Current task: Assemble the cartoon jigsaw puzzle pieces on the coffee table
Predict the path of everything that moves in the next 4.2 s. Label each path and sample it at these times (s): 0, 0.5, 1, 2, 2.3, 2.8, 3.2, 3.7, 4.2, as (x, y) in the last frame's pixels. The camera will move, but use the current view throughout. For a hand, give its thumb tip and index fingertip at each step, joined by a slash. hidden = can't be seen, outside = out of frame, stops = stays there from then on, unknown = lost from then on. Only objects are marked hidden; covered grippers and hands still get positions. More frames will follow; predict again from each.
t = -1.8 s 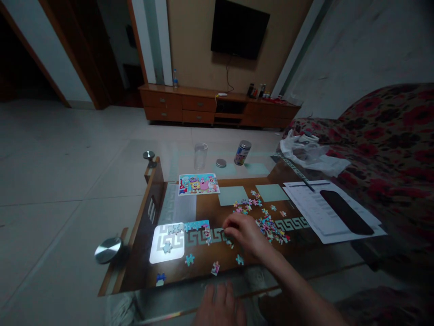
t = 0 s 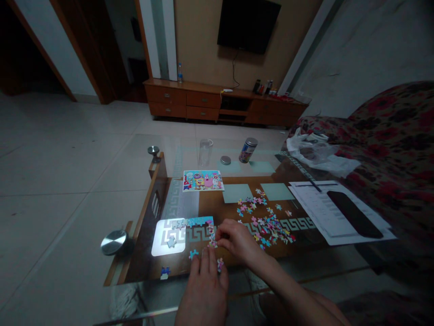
left hand: (222, 291)/(223, 261) (193, 234)/(210, 224) (207, 233)/(216, 231) (208, 235)/(218, 232) (210, 235)/(218, 232) (209, 237)/(217, 231) (208, 236)/(217, 231) (212, 231)/(217, 232) (209, 230)/(216, 231)
right hand: (219, 241)/(217, 242) (217, 247)/(216, 244) (219, 250)/(218, 245) (219, 242)/(220, 242) (219, 242)/(220, 241) (223, 241)/(221, 239) (221, 242)/(221, 241) stops

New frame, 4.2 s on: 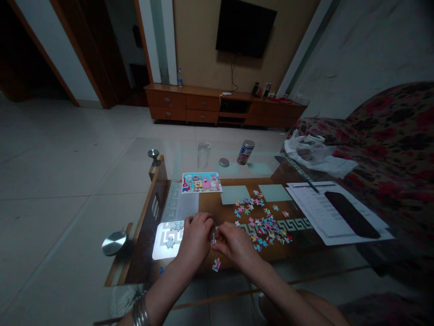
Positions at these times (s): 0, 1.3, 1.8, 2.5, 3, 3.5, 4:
right hand: (216, 244)/(218, 242) (216, 245)/(218, 243) (217, 246)/(217, 244) (221, 244)/(217, 245) (215, 266)/(211, 254) (217, 258)/(211, 251) (217, 256)/(211, 253)

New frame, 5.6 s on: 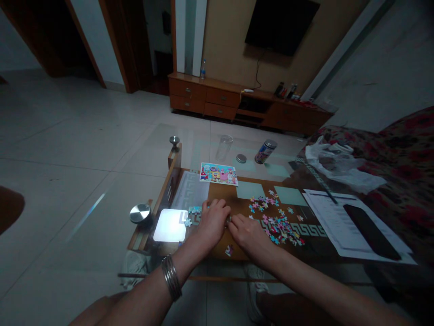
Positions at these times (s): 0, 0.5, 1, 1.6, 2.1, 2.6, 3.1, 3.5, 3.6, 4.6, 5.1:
small pink jigsaw piece: hidden (234, 227) (250, 250) (243, 233) (237, 222) (248, 212) stops
left hand: (226, 214)/(229, 219) (224, 214)/(229, 220) (196, 199)/(203, 194) (171, 219)/(182, 212) (181, 228)/(191, 222) (181, 232)/(193, 222) (251, 276)/(255, 251) (261, 270)/(261, 244) (261, 262)/(260, 238) (261, 261)/(259, 243) (261, 263)/(258, 245)

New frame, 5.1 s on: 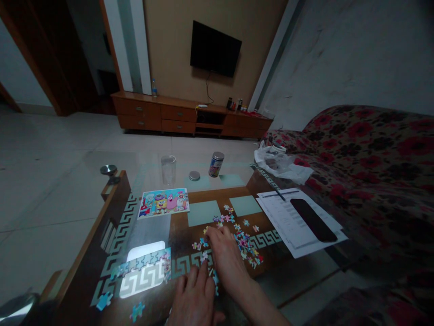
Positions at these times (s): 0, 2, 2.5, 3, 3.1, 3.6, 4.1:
right hand: (216, 238)/(206, 234) (256, 229)/(254, 228) (253, 231)/(251, 231) (251, 228)/(251, 228) (249, 223)/(247, 223) (174, 273)/(156, 261) (165, 269)/(150, 259)

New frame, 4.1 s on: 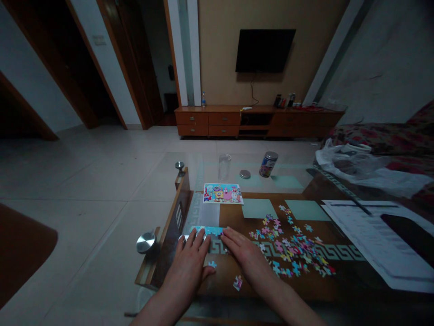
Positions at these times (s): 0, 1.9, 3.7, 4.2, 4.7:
left hand: (208, 265)/(210, 238) outside (231, 274)/(226, 253) (227, 271)/(226, 252) (232, 273)/(226, 253)
right hand: (230, 245)/(218, 235) (293, 271)/(271, 253) unknown

